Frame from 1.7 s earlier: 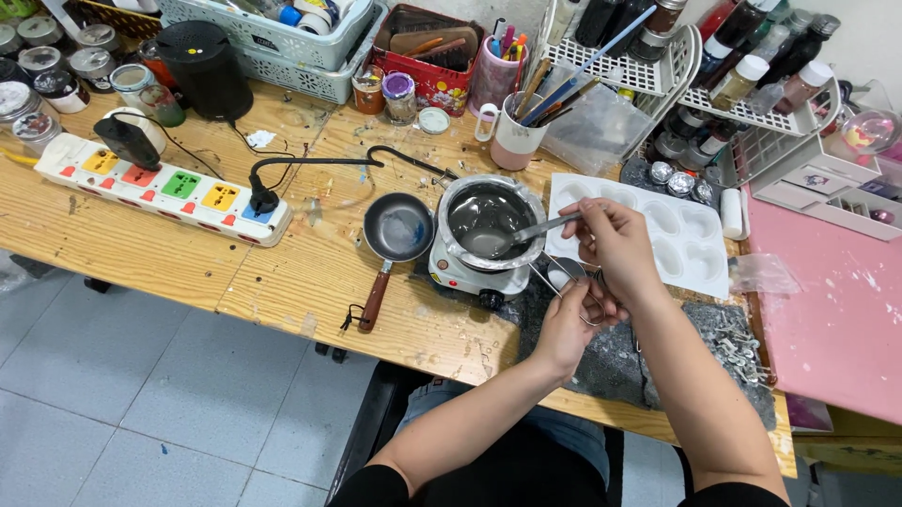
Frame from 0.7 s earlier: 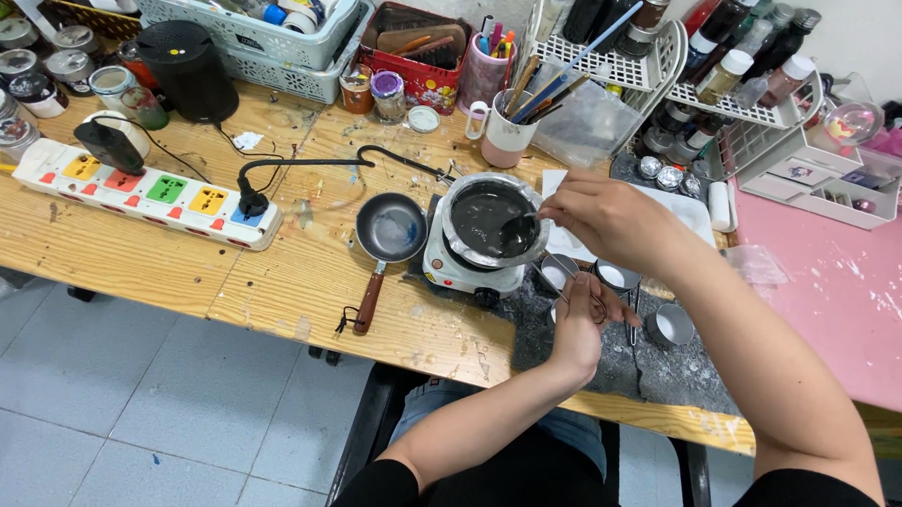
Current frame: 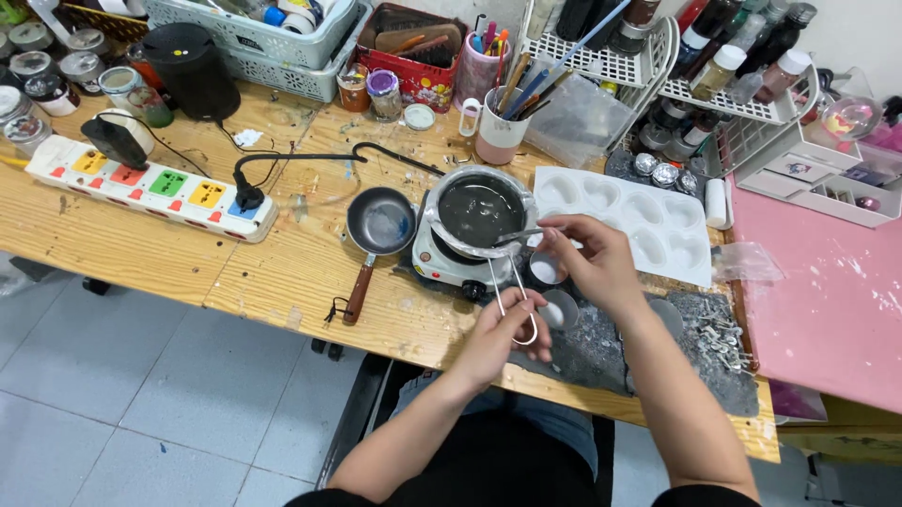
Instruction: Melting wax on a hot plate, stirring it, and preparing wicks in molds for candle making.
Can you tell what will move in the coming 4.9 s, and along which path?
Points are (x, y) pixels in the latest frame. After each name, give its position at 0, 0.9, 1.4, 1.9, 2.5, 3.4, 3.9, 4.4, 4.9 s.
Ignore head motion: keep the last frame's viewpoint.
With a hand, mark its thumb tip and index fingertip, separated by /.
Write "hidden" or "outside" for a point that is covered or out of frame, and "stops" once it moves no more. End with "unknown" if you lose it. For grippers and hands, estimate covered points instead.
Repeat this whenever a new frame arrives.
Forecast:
metal spoon: (521, 234) (508, 237) (499, 199) (461, 175) (487, 213) (530, 185) stops
left hand: (526, 301)/(541, 307) (391, 250)/(400, 244) (378, 159)/(373, 158) (385, 135)/(381, 133) (389, 143)/(385, 144) (440, 301)/(431, 292) (462, 320)/(453, 308) (486, 325)/(497, 317) (484, 309)/(506, 314)
right hand: (551, 235)/(541, 224) (544, 243)/(536, 231) (514, 169)/(513, 167) (447, 156)/(443, 147) (476, 201)/(471, 196) (495, 316)/(508, 291) (450, 337)/(445, 314) (459, 345)/(460, 317) (465, 342)/(467, 317)

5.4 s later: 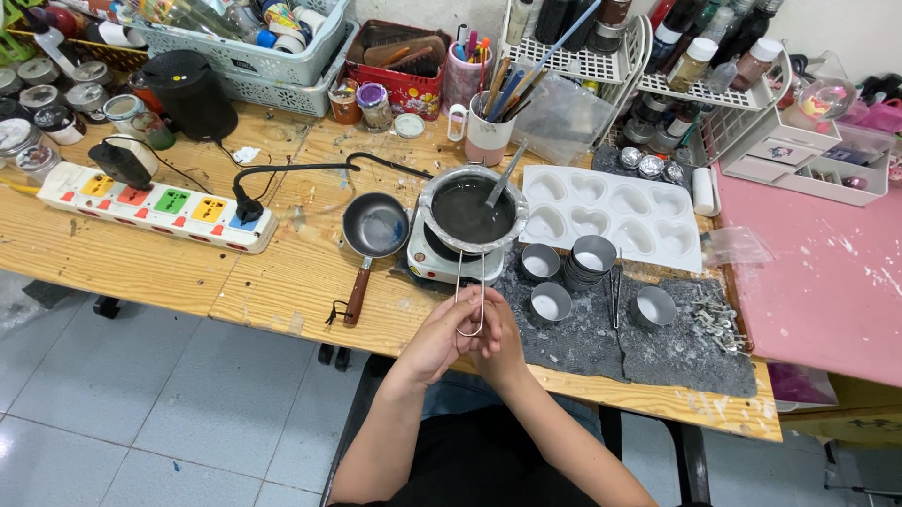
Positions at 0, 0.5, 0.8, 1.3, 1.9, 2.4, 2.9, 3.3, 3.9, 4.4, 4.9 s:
metal spoon: (505, 177) (505, 177) (505, 177) (498, 174) (511, 198) (509, 201) (511, 205) (513, 199) (512, 211) stops
left hand: (473, 295)/(498, 300) (477, 298)/(500, 302) (475, 294)/(500, 299) (478, 295)/(492, 302) (488, 297)/(501, 299) (489, 298)/(504, 300) (495, 299)/(511, 302) (492, 298)/(508, 302) (497, 304)/(513, 304) stops
right hand: (468, 334)/(471, 306) (455, 335)/(455, 299) (486, 335)/(495, 317) (524, 148)/(524, 143) (544, 182)/(546, 191) (548, 191)/(555, 204) (546, 197)/(555, 212) (556, 191)/(560, 209) (547, 206)/(555, 227) (547, 209)/(557, 235) (546, 209)/(557, 237)

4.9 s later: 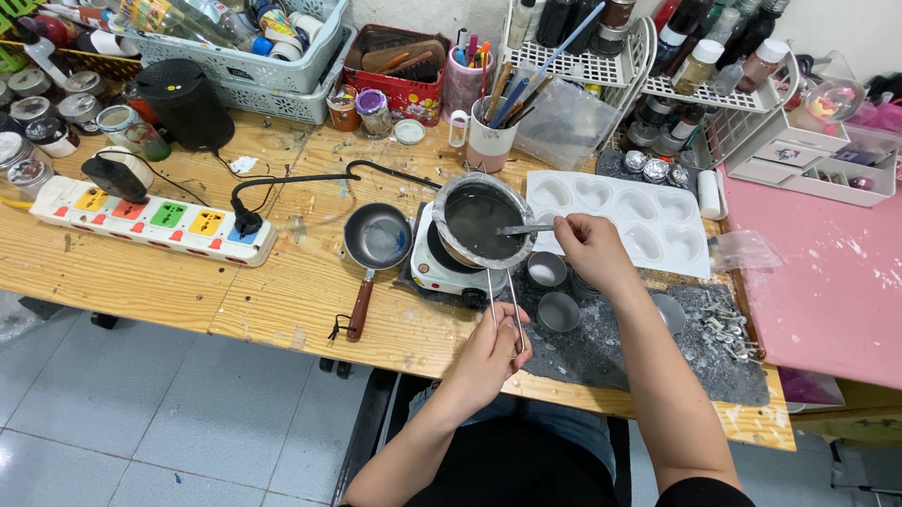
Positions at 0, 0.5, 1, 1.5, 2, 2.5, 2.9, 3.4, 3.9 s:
metal spoon: (526, 230) (528, 230) (528, 229) (538, 225) (526, 227) (524, 229) (531, 232) (519, 227) (500, 210)
left hand: (511, 321)/(526, 323) (514, 320)/(529, 323) (513, 318)/(528, 323) (507, 321)/(520, 321) (507, 322)/(521, 321) (506, 323)/(519, 320) (508, 322)/(520, 321) (502, 319)/(515, 317) (479, 314)/(499, 318)
right hand: (555, 221)/(566, 248) (557, 223)/(567, 248) (556, 224)/(566, 248) (569, 211)/(575, 234) (564, 216)/(566, 241) (558, 217)/(555, 248) (560, 216)/(563, 244) (550, 213)/(550, 241) (529, 199)/(531, 191)

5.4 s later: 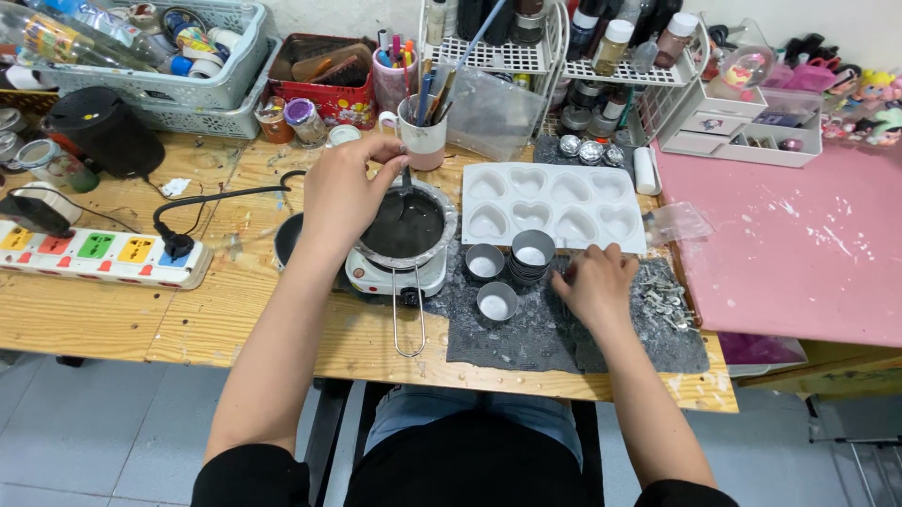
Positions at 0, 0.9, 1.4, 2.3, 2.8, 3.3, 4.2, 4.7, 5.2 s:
metal spoon: (404, 186) (391, 175) (389, 174) (391, 176) (393, 178) (386, 193) (382, 191) (388, 203) (365, 205)
metal tweezers: (568, 275) (408, 173) (407, 175) (412, 177) (413, 176) (430, 199) (443, 213) (442, 214) (464, 200)
left hand: (405, 161)/(402, 150) (387, 143)/(386, 134) (386, 141)/(385, 133) (386, 141)/(384, 135) (387, 143)/(385, 137) (388, 150)/(384, 137) (386, 150)/(370, 152) (373, 153)/(362, 158) (336, 180)/(335, 173)
right hand: (553, 282)/(578, 277) (443, 185)/(427, 171) (443, 185)/(435, 173) (454, 187)/(434, 169) (449, 188)/(436, 171) (451, 205)/(444, 186) (450, 207)/(448, 192) (450, 215)/(452, 208) (485, 195)/(488, 184)

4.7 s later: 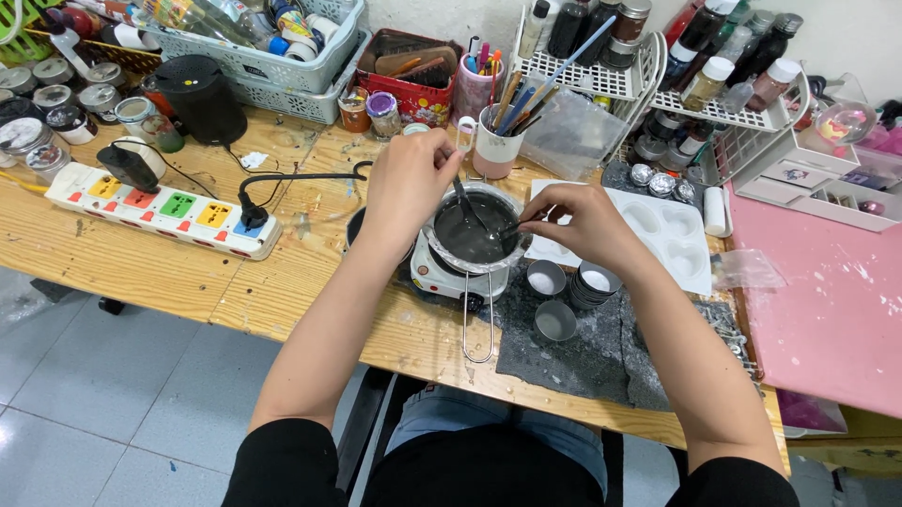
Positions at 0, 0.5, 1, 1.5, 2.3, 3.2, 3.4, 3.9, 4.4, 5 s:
metal spoon: (467, 206) (445, 204) (444, 202) (462, 190) (472, 194) stops
metal tweezers: (519, 225) (545, 214) (506, 212) (491, 209) (502, 196) (506, 184) (502, 187) (505, 203) (499, 183) (502, 190)
left hand: (463, 155)/(450, 158) (422, 176)/(422, 169) (424, 170)/(422, 161) (460, 158)/(459, 152) (468, 151)/(468, 147) stops
right hand: (523, 227)/(526, 220) (563, 213)/(568, 202) (553, 211)/(555, 201) (529, 214)/(508, 198) (526, 199)/(518, 183) (533, 191)/(527, 172) (530, 192)/(520, 173) (527, 206)/(521, 192) (525, 191)/(523, 174) (526, 197)/(522, 181)

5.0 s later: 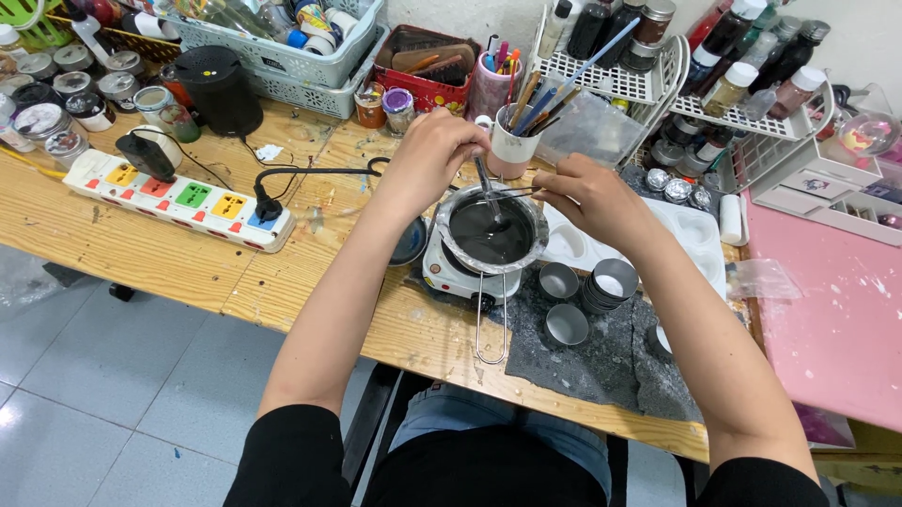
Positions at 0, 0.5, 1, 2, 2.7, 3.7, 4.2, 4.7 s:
metal spoon: (488, 190) (482, 193) (482, 195) (484, 192) (477, 192) (464, 202) (458, 216) (449, 228)
metal tweezers: (516, 192) (518, 181) (515, 185) (514, 190) (510, 216) (547, 213) (552, 239) (562, 265)
left hand: (480, 151)/(484, 144) (478, 155)/(486, 149) (479, 157)/(487, 151) (480, 153)/(490, 149) (471, 152)/(475, 142) (463, 165)/(459, 153) (459, 190)/(460, 176) (416, 232)/(425, 213)
right hand: (540, 199)/(536, 183) (543, 187)/(539, 172) (542, 191)/(534, 174) (538, 196)/(533, 181) (534, 226)/(535, 213) (560, 218)/(555, 207) (592, 253)/(580, 234) (600, 297)/(594, 286)

